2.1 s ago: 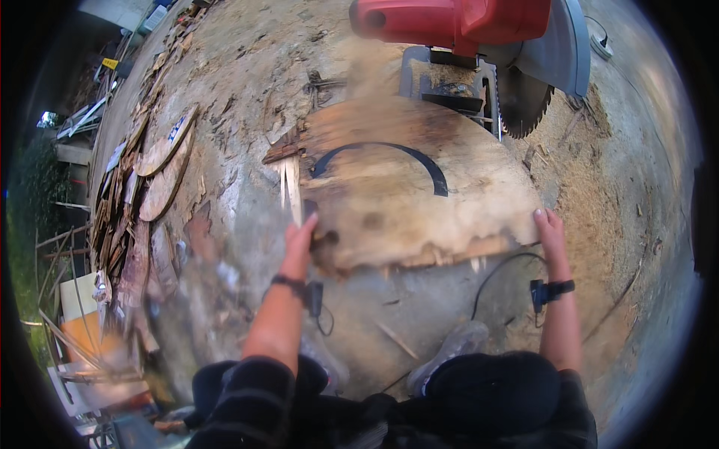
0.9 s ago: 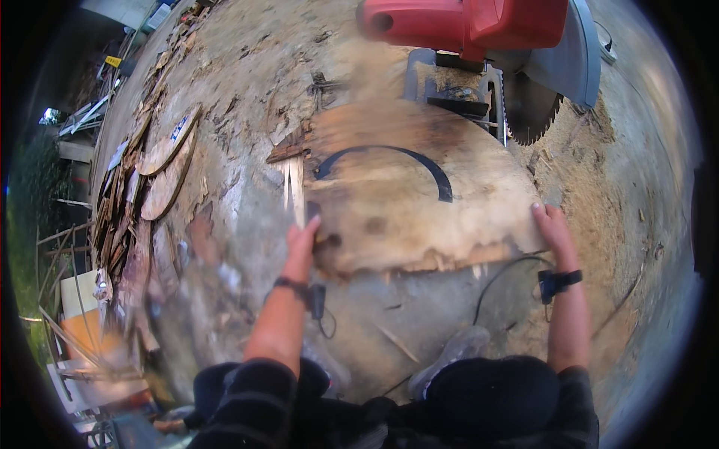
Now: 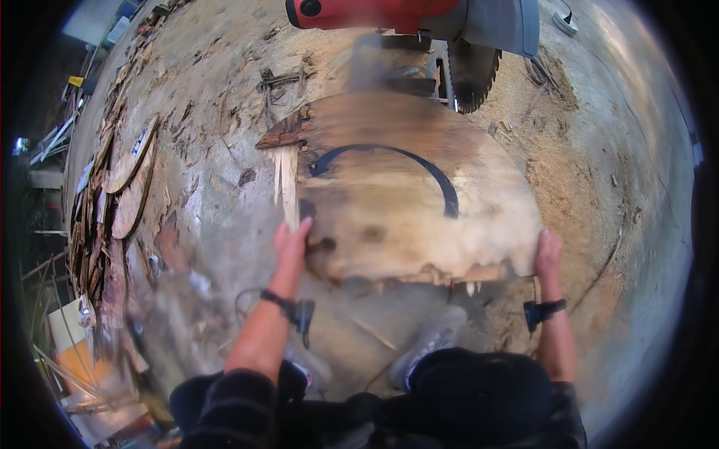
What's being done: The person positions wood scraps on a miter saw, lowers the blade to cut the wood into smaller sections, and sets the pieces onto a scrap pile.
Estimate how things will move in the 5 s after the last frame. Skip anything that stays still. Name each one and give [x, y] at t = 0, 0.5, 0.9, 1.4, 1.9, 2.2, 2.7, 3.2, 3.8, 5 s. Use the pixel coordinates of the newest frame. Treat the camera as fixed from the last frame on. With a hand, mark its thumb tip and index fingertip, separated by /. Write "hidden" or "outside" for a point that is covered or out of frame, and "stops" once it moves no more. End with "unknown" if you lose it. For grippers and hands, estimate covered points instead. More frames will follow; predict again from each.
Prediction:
half-round plywood board: [410, 195] [434, 174] [429, 164] [404, 154] [403, 157] [408, 158] [414, 164] [405, 154] [405, 152] [391, 145]
red miter saw head: [444, 16] [444, 16] [444, 16] [444, 16] [444, 16] [444, 16] [444, 16] outside [481, 7] outside
left hand: [308, 218]/[303, 217] [324, 190]/[314, 187] [338, 189]/[320, 190] [340, 193]/[324, 189] [352, 200]/[337, 194] [352, 198]/[339, 188] [358, 199]/[351, 199] [352, 193]/[349, 187] [356, 193]/[332, 186] [355, 191]/[331, 185]
right hand: [542, 228]/[537, 239] [549, 222]/[542, 232] [560, 214]/[558, 212] [614, 292]/[611, 278] [593, 376]/[592, 371] unknown

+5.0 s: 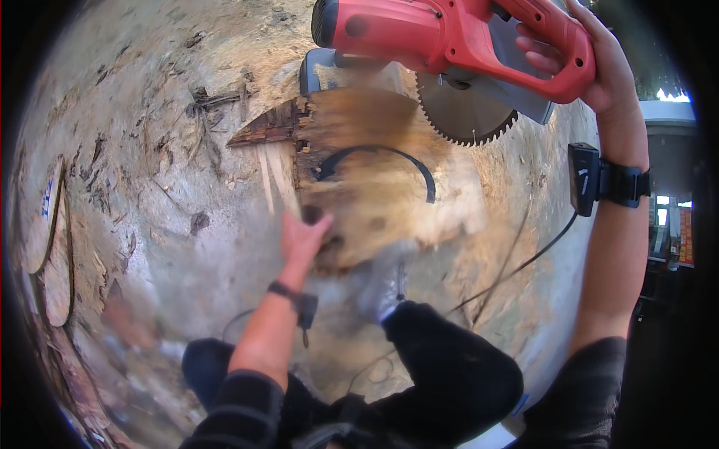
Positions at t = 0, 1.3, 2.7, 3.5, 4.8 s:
red miter saw head: [466, 47] [466, 26] [486, 54] [468, 45] [473, 52]
left hand: [329, 218]/[295, 214] [336, 227]/[299, 221] [329, 224]/[301, 231] [557, 317]/[553, 313] [499, 359]/[526, 324]
right hand: [576, 5]/[532, 14] outside outside outside outside

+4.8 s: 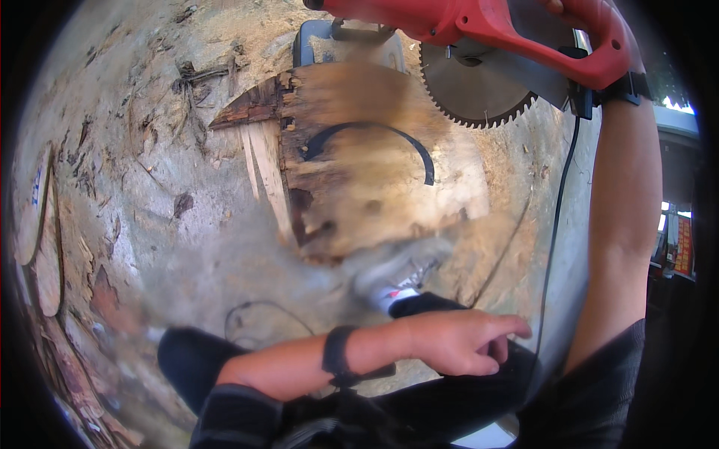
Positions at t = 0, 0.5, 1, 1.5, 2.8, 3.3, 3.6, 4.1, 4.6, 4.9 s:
half-round plywood board: [371, 163] [371, 163] [371, 163] [371, 163] [394, 162] [384, 157] [385, 150] [382, 158] stops
red miter saw head: [483, 28] [503, 22] [491, 24] [479, 23] [496, 42] [498, 41] [494, 34] [491, 30] [498, 43] [496, 45]
left hand: [492, 368]/[523, 330] [550, 349]/[566, 319] [526, 415]/[546, 395] [513, 380]/[529, 367] [299, 153]/[247, 147] [302, 152]/[258, 159] [308, 143]/[262, 150] [309, 172]/[274, 182] [305, 175]/[272, 188] [303, 174]/[269, 187]

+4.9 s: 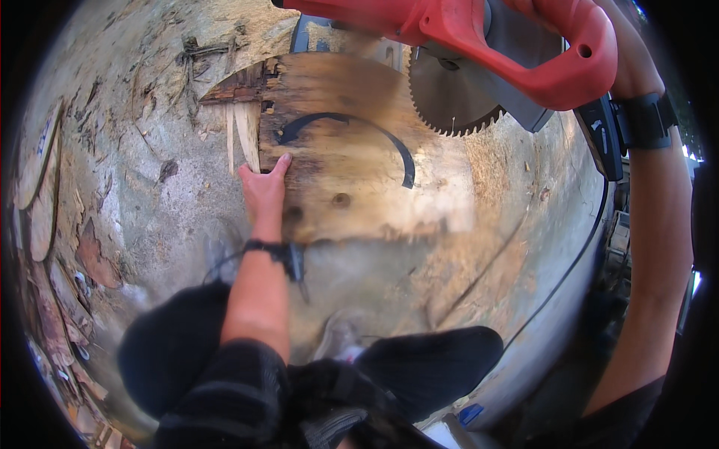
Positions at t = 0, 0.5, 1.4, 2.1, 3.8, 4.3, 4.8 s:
half-round plywood board: [359, 153] [361, 150] [360, 151] [354, 150] hidden hidden [340, 163]
red miter saw head: [461, 27] [468, 24] [456, 53] [444, 64] [431, 79] [421, 89] [416, 96]
right hand: outside outside outside [491, 6]/[453, 8] [445, 103]/[444, 92] [424, 127]/[427, 101] [406, 149]/[424, 105]

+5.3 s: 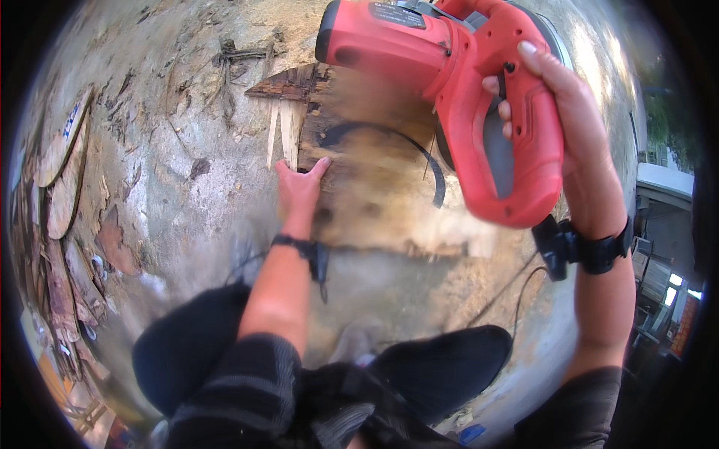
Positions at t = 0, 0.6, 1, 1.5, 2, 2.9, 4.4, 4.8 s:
half-round plywood board: [384, 168] [392, 167] [394, 167] [387, 167] [382, 167] [389, 174] [429, 283] [443, 213]
red miter saw head: [466, 79] [496, 55] [508, 17] [502, 14] [483, 36] stops
left hand: [322, 160]/[279, 162] [317, 158]/[284, 160] [319, 157]/[287, 158] [314, 158]/[288, 159] [308, 157]/[280, 156] [305, 175]/[298, 171] [308, 228]/[297, 241] [287, 183]/[295, 152]
right hand: [525, 46]/[495, 61] [587, 120]/[634, 33] unknown

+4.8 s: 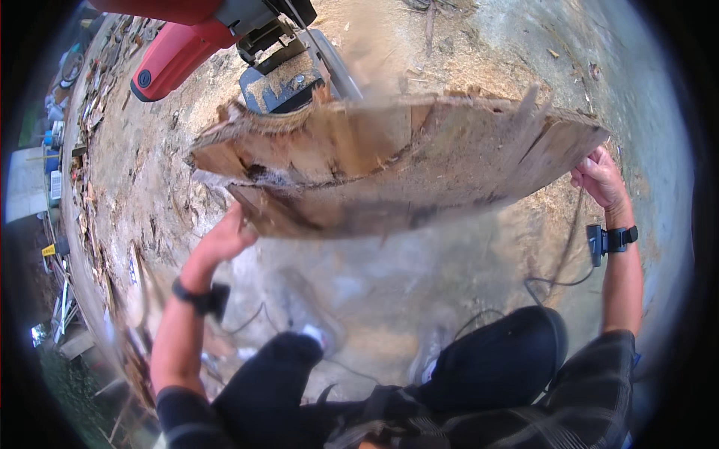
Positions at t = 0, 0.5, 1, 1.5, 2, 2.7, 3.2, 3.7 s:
half-round plywood board: [399, 166] [383, 164] [382, 169] [370, 170] [372, 174] [366, 149] [364, 147] [358, 147]
left hand: [257, 232]/[257, 204] [267, 210]/[260, 194] [272, 206]/[275, 218] [283, 206]/[266, 208] [287, 211]/[279, 207] [283, 199]/[267, 196] [289, 198]/[268, 200] [294, 198]/[271, 200]
right hand: [589, 158]/[570, 145] [570, 118]/[552, 105] [496, 76]/[491, 82] [476, 96]/[474, 96] [473, 127]/[467, 127] [469, 105]/[464, 105] [541, 47]/[528, 30] unknown

